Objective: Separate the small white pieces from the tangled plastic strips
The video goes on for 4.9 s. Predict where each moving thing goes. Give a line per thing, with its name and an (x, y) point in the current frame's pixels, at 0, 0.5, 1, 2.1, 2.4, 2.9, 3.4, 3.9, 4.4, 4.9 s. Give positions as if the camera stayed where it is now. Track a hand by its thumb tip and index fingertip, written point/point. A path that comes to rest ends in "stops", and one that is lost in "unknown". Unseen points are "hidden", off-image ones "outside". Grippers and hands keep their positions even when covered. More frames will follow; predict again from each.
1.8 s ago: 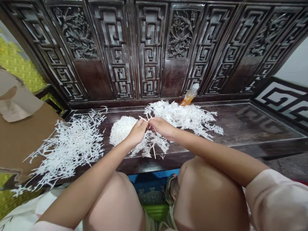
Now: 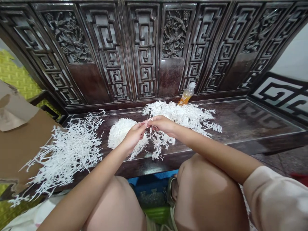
white branched plastic strip: (155, 133) (156, 133) (156, 134) (155, 130) (154, 131) (156, 124) (160, 115) (172, 108) (172, 109) (169, 110)
left hand: (147, 123)/(147, 127) (148, 128)/(148, 132) (149, 128)/(150, 132) (146, 123)/(146, 131) (146, 123)/(146, 130) (148, 125)/(147, 131) (125, 125)/(126, 126) (145, 142)/(146, 140) (146, 154)/(148, 158) (127, 130)/(127, 127)
right hand: (146, 122)/(145, 125) (146, 126)/(147, 127) (149, 125)/(148, 128) (146, 122)/(148, 122) (146, 122)/(147, 123) (154, 120)/(154, 121) (156, 117)/(157, 118) (168, 106)/(167, 107) (168, 110)/(167, 110) (165, 111)/(165, 112)

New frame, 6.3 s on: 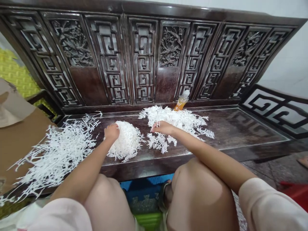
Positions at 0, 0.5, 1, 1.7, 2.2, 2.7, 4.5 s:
white branched plastic strip: (157, 125) (152, 123) (148, 125) hidden hidden hidden hidden
white branched plastic strip: hidden hidden hidden hidden (181, 119) (172, 134) (144, 124)
left hand: (118, 128)/(118, 126) (148, 124)/(149, 123) (137, 123)/(137, 124) (78, 140)/(76, 138) (158, 118)/(159, 111) (156, 132)/(155, 135) unknown
right hand: (152, 131)/(153, 132) (147, 128)/(149, 130) (144, 131)/(145, 133) (149, 116)/(150, 116) (143, 103)/(138, 105) (170, 96)/(163, 94) (144, 116)/(145, 122)

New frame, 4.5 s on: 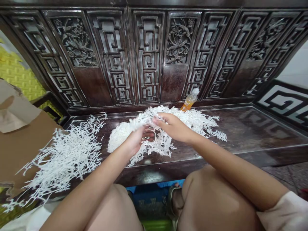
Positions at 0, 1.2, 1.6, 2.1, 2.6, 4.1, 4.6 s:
white branched plastic strip: (153, 130) (156, 138) (159, 141) (161, 137) (160, 135) (159, 133) (160, 142)
right hand: (153, 120)/(154, 126) (156, 127)/(155, 116) (151, 130)/(153, 132) (152, 127)/(156, 132) (153, 125)/(159, 129) (151, 123)/(156, 127) (151, 127)/(164, 131)

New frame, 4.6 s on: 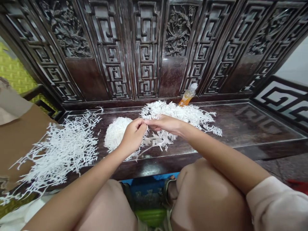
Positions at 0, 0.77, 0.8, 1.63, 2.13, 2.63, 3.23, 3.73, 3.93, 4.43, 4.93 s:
white branched plastic strip: (155, 136) (167, 134) (168, 135) (162, 136) (162, 134) (174, 124) (161, 135) (161, 140) (162, 138) (163, 138) (165, 124)
left hand: (145, 123)/(144, 130) (142, 123)/(144, 126) (142, 123)/(144, 126) (156, 130)/(158, 135) (154, 128)/(148, 135) (157, 138)/(154, 144) (149, 123)/(152, 128) (153, 132)/(150, 139) (152, 133)/(149, 140) (156, 126)/(153, 133) (156, 126)/(151, 135)
right hand: (146, 121)/(159, 125) (157, 119)/(159, 128) (155, 120)/(157, 128) (154, 125)/(160, 132) (151, 125)/(156, 129) (168, 110)/(167, 116) (153, 123)/(153, 130) (151, 126)/(154, 132) (151, 126)/(154, 132) (154, 120)/(157, 128) (165, 109)/(166, 114)

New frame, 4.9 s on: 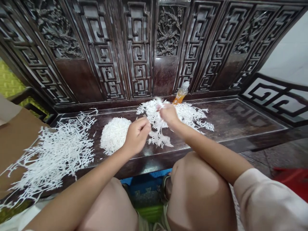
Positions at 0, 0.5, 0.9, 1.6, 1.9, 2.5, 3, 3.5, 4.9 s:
white branched plastic strip: (159, 122) (154, 126) (150, 130) (149, 124) (145, 130) (146, 133) (150, 136) (156, 137) (160, 132)
left hand: (149, 123)/(145, 132) (140, 127)/(141, 127) (145, 125)/(143, 125) (148, 128)/(145, 131) (139, 120)/(138, 128) (142, 121)/(140, 128) (138, 119)/(139, 124) unknown
right hand: (159, 108)/(160, 113) (147, 105)/(148, 111) (144, 110)/(142, 115) (150, 112)/(150, 117) (142, 120)/(143, 123) (142, 122)/(144, 125) (142, 120)/(144, 125) (151, 121)/(154, 126) (153, 118)/(157, 122)

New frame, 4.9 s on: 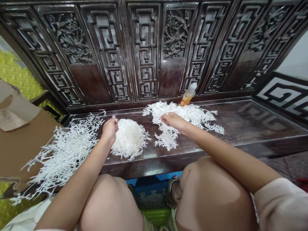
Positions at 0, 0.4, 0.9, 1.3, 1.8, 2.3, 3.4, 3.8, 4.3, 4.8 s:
white branched plastic strip: (167, 133) (159, 136) (162, 138) (161, 137) (163, 134) (162, 137) (161, 136) (165, 136) (157, 134) (156, 134)
right hand: (160, 119)/(164, 123) (153, 128)/(154, 132) (153, 126)/(155, 132) (152, 125)/(154, 130) (156, 121)/(159, 126) (151, 127)/(150, 130) (153, 126)/(155, 132) (157, 127)/(157, 131) (149, 128)/(152, 134) (149, 125)/(152, 133)

